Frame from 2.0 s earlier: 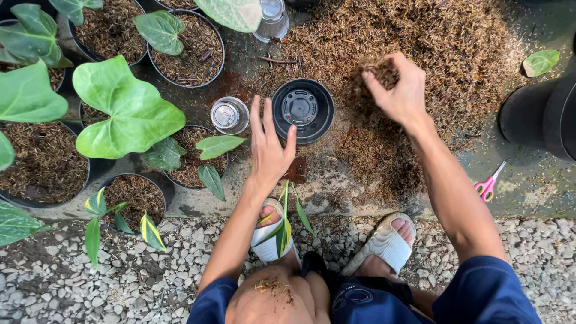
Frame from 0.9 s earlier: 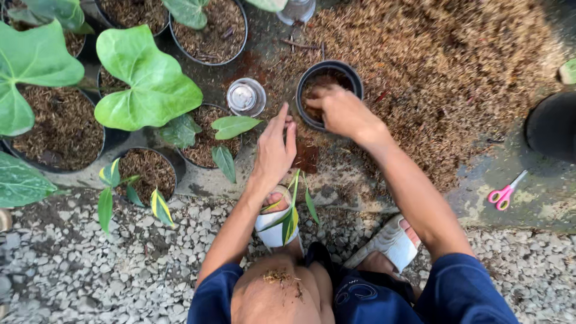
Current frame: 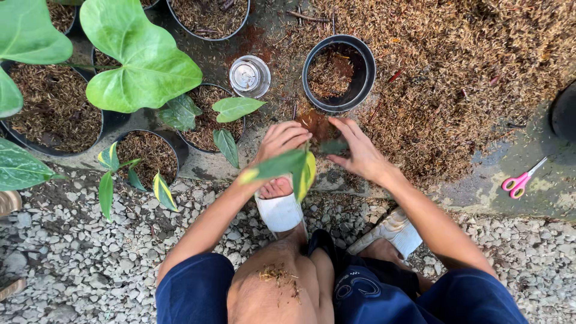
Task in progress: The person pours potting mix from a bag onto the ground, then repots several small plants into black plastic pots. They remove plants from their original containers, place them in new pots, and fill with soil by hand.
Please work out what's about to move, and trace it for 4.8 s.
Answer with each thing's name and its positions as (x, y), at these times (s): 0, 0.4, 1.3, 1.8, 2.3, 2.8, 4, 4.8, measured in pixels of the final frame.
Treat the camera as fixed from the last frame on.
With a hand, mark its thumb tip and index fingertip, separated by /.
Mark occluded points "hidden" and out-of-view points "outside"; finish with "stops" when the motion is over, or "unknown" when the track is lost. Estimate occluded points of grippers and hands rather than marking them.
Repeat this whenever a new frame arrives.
small plant with green and yellow leaves: (304, 157) (315, 149) (342, 50) (345, 63) (352, 69) (337, 111) (348, 50) (349, 57)
left hand: (304, 150)/(310, 137) (307, 145)/(310, 129) (340, 75)/(338, 61) (337, 79)/(332, 70) (356, 74)/(340, 67) (336, 95)/(340, 88) (337, 56)/(346, 29) (340, 69)/(347, 38)
right hand: (329, 159)/(330, 119) (316, 145)/(315, 113) (344, 94)/(346, 57) (413, 103)/(439, 53) (422, 109)/(425, 79) (352, 71)/(336, 34) (348, 104)/(360, 64) (412, 119)/(404, 94)

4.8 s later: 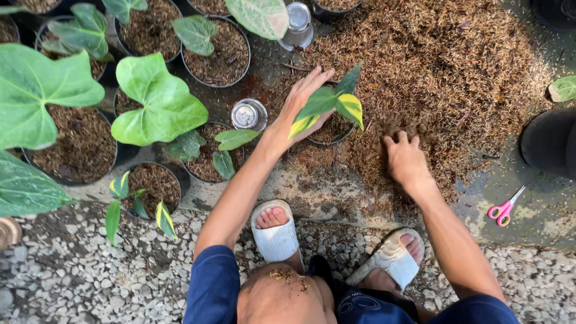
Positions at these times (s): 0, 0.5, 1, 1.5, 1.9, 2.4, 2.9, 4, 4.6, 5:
small plant with green and yellow leaves: (333, 102) (337, 88) (330, 107) (324, 144) (328, 156) (332, 146) (326, 139) (332, 116) (332, 116) (320, 138)
left hand: (328, 111)/(333, 86) (327, 97)/(330, 89) (333, 136)/(334, 110) (340, 130)/(336, 124) (339, 132)/(337, 128) (342, 125)/(337, 121) (340, 120)/(335, 114) (311, 101)/(298, 76) (328, 125)/(316, 90) (334, 120)/(327, 115)
right hand: (396, 154)/(388, 133) (330, 142)/(334, 120) (368, 160)/(374, 121) (382, 119)/(378, 99) (331, 115)/(317, 93) (374, 122)/(374, 103) (331, 100)/(326, 91) (348, 103)/(364, 80) (349, 135)/(353, 110) (363, 118)/(358, 102)

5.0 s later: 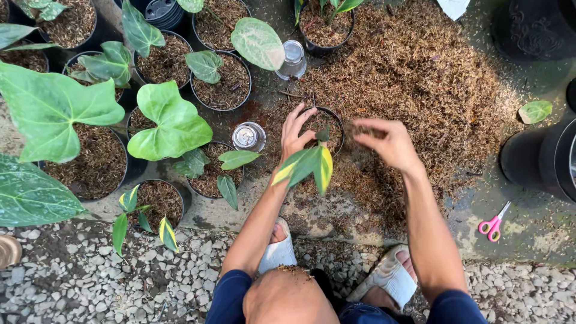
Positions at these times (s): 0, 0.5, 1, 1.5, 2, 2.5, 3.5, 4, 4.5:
small black plastic pot: (318, 133) (318, 133) (320, 133) (318, 134) (318, 134) (318, 134) (318, 134) (318, 145) (303, 89)
small plant with green and yellow leaves: (315, 158) (326, 135) (325, 144) (329, 138) (316, 160) (323, 141) (323, 141) (323, 135) (294, 76)
left hand: (327, 142)/(321, 138) (313, 133)/(303, 111) (309, 123)/(309, 114) (323, 145)/(304, 107) (326, 138)/(321, 131) (319, 131)/(317, 109) (305, 176)/(311, 158) (292, 130)/(279, 111) (266, 112)/(271, 101)
right hand: (354, 140)/(348, 126) (360, 117)/(351, 103) (323, 119)/(319, 113) (348, 146)/(360, 122) (347, 127)/(344, 117) (324, 134)/(322, 121) (327, 171)/(326, 156) (345, 131)/(347, 116) (330, 146)/(333, 134)

